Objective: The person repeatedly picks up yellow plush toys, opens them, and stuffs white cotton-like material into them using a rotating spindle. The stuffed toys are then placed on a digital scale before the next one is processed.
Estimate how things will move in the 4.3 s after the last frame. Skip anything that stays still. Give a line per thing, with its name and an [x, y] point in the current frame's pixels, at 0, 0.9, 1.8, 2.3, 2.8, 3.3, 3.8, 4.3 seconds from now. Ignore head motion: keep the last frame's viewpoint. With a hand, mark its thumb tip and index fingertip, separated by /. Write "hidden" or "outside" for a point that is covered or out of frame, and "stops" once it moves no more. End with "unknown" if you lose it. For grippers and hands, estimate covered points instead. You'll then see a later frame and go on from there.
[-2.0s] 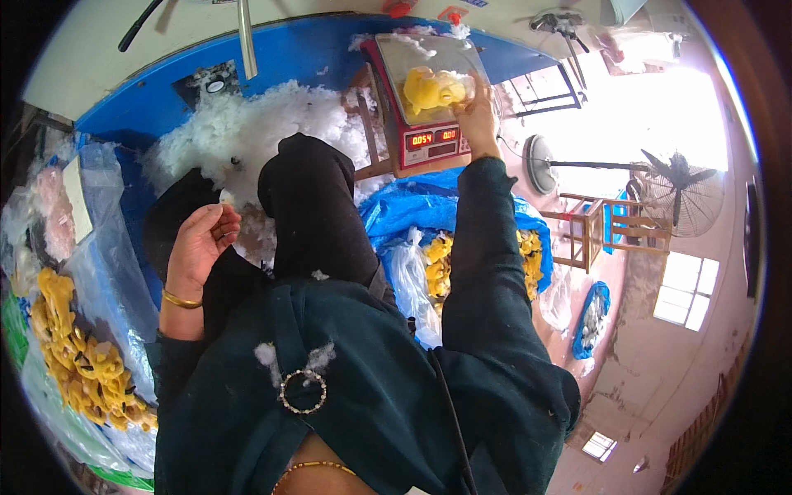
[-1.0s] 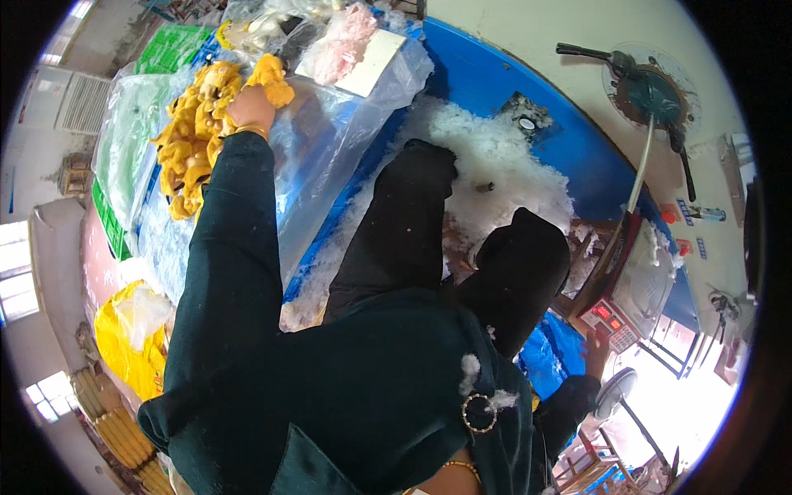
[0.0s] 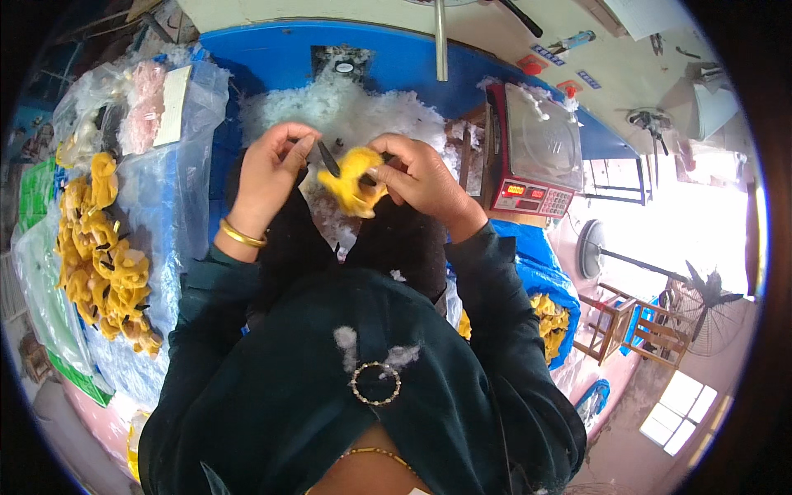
yellow plush toy: [354, 181] [443, 89] [418, 73] [432, 116] [430, 89] [428, 75] [420, 82] [420, 130]
left hand: [313, 148]/[318, 139] [412, 71]/[422, 61] [446, 21]/[423, 23] [448, 78]/[425, 78] [455, 69]/[417, 73] [444, 82]/[402, 85] [416, 109]/[396, 86] [422, 137]/[383, 105]
right hand: [374, 175]/[368, 161] [466, 93]/[477, 89] [440, 80]/[433, 83] [427, 108]/[442, 107] [425, 112]/[444, 118] [463, 59]/[447, 77] [459, 56]/[445, 78] [452, 93]/[429, 88]

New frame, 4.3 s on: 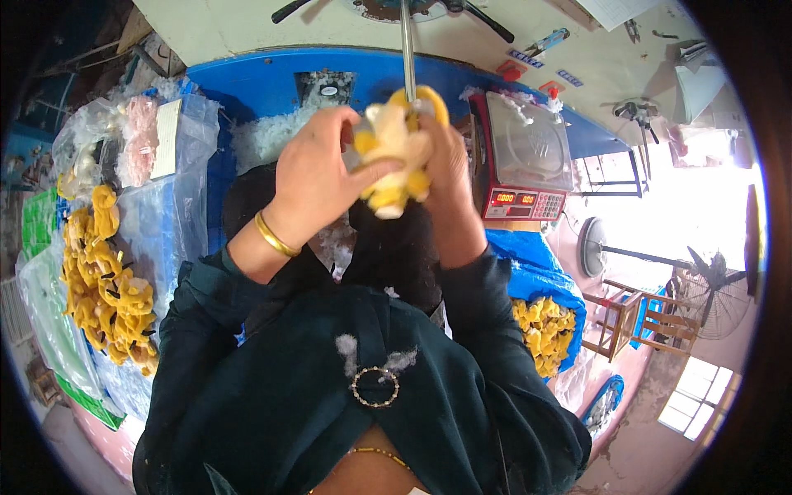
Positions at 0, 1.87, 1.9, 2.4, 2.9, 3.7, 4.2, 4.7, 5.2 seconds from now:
yellow plush toy: [396, 151] [395, 66] [393, 69] [392, 81] [402, 79] [404, 110] [494, 145] [524, 156] [506, 156]
left hand: [396, 158]/[357, 130] [399, 73]/[391, 81] [395, 76]/[388, 84] [376, 78]/[375, 81] [416, 68]/[416, 77] [414, 100]/[419, 103] [341, 145]/[362, 176] [328, 185]/[339, 198] [316, 208]/[324, 215]
right hand: [426, 111]/[404, 107] [410, 33]/[403, 43] [412, 37]/[405, 47] [427, 49]/[412, 50] [410, 37]/[395, 44] [419, 53]/[389, 56] [524, 135]/[511, 144] [517, 210]/[527, 207] [508, 177]/[508, 177]

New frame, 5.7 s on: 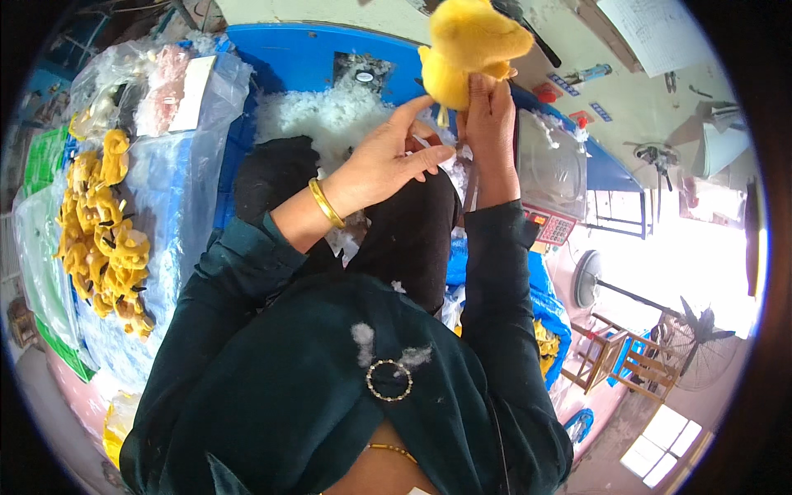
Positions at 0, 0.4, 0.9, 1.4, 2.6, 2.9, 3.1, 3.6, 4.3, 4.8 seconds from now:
yellow plush toy: [470, 52] [488, 80] hidden hidden hidden hidden hidden hidden hidden hidden
yellow plush toy: [114, 156] [114, 156] [121, 145] [233, 135] [456, 122] [455, 108] [461, 120] [460, 92] [448, 102] [450, 142]
left hand: [443, 157]/[433, 106] [385, 167]/[381, 142] [121, 154]/[109, 156] [244, 166]/[249, 141] [430, 115]/[437, 104] [429, 72]/[436, 66] [431, 85]/[440, 79] [439, 60]/[441, 53] [473, 45]/[450, 47] [465, 100]/[441, 98]
right hand: [470, 79]/[469, 87] [486, 110]/[482, 111] [553, 288]/[566, 281] [307, 190]/[302, 157] [480, 133]/[486, 128] [468, 125]/[478, 127] [480, 136]/[488, 135] [451, 118]/[464, 118] [469, 97]/[462, 98] [447, 134]/[461, 130]

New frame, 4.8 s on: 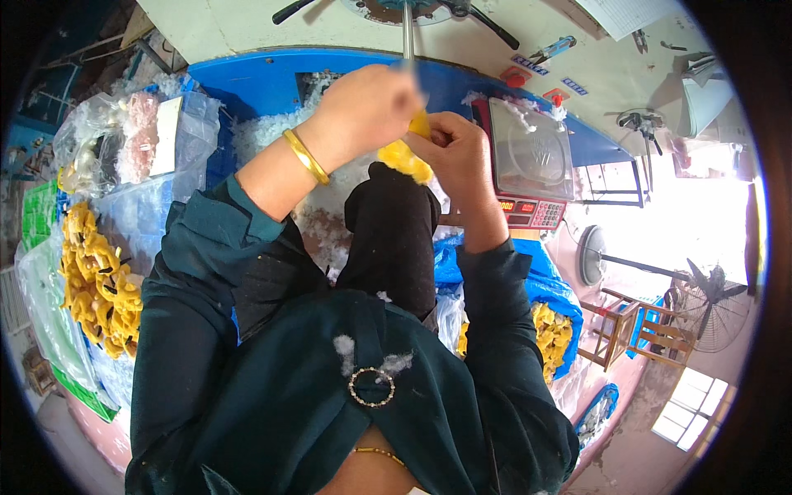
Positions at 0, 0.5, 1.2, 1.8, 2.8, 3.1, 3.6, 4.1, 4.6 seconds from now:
yellow plush toy: [407, 148] [406, 114] [402, 107] [395, 145] [396, 66] [394, 70] [386, 95] [391, 90] [398, 89]
left hand: [419, 102]/[396, 104] [426, 92]/[392, 103] [416, 136]/[386, 117] [393, 182]/[376, 149] [391, 111]/[382, 104] [421, 116]/[414, 128] [396, 118]/[396, 118] [376, 81]/[377, 80] [398, 80]/[409, 94]
right hand: [408, 139]/[423, 132] [392, 146]/[420, 145] [433, 62]/[419, 80] [402, 136]/[406, 127] [387, 55]/[388, 45] [404, 45]/[403, 44] [414, 61]/[399, 71] [428, 61]/[408, 64] [415, 44]/[398, 47]

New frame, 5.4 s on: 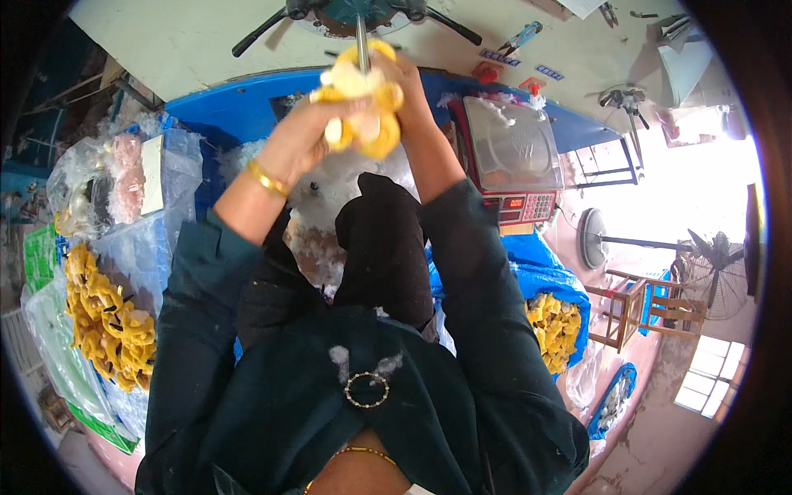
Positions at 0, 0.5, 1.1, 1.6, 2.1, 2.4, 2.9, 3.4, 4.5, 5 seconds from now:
yellow plush toy: [360, 101] [372, 114] [378, 96] [368, 143] [460, 152] [498, 159] [493, 154] [373, 240] hidden hidden
yellow plush toy: hidden hidden hidden hidden hidden hidden hidden hidden [154, 270] [298, 215]
left hand: [361, 95]/[366, 85] [368, 103]/[379, 102] [382, 81]/[396, 84] [379, 126]/[390, 136] [330, 177]/[347, 200] [323, 198]/[336, 210] [320, 224]/[331, 232] [351, 221]/[355, 207] [152, 272]/[144, 273] [281, 236]/[270, 199]
right hand: [374, 50]/[363, 54] [358, 73]/[340, 68] [379, 52]/[352, 54] [371, 97]/[359, 98] [497, 133]/[488, 137] [536, 171]/[532, 175] [509, 163]/[517, 147] [397, 223]/[386, 208] [398, 204]/[394, 188] [309, 207]/[321, 185]

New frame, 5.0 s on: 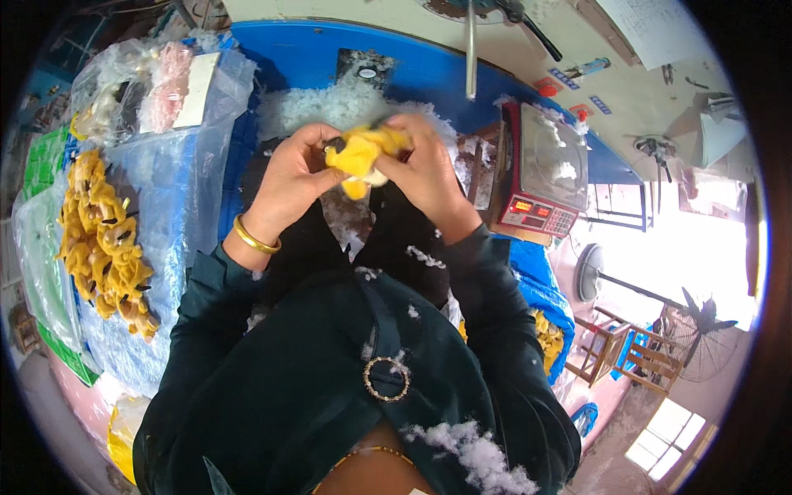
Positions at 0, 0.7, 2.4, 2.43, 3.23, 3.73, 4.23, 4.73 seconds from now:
yellow plush toy: [364, 158] [392, 194] [438, 110] [440, 114] [451, 101] [459, 87] [445, 101] [449, 139]
left hand: [341, 174]/[342, 134] [388, 184]/[393, 169] [470, 50]/[452, 49] [471, 56]/[451, 54] [480, 85]/[445, 90] [477, 106]/[440, 94] [440, 129]/[419, 103] [447, 158]/[420, 125]
right hand: [377, 154]/[392, 137] [406, 177]/[399, 163] [457, 90]/[467, 108] [453, 93]/[466, 110] [459, 118]/[477, 124] [483, 41]/[464, 48] [492, 76]/[466, 82] [473, 109]/[455, 98]

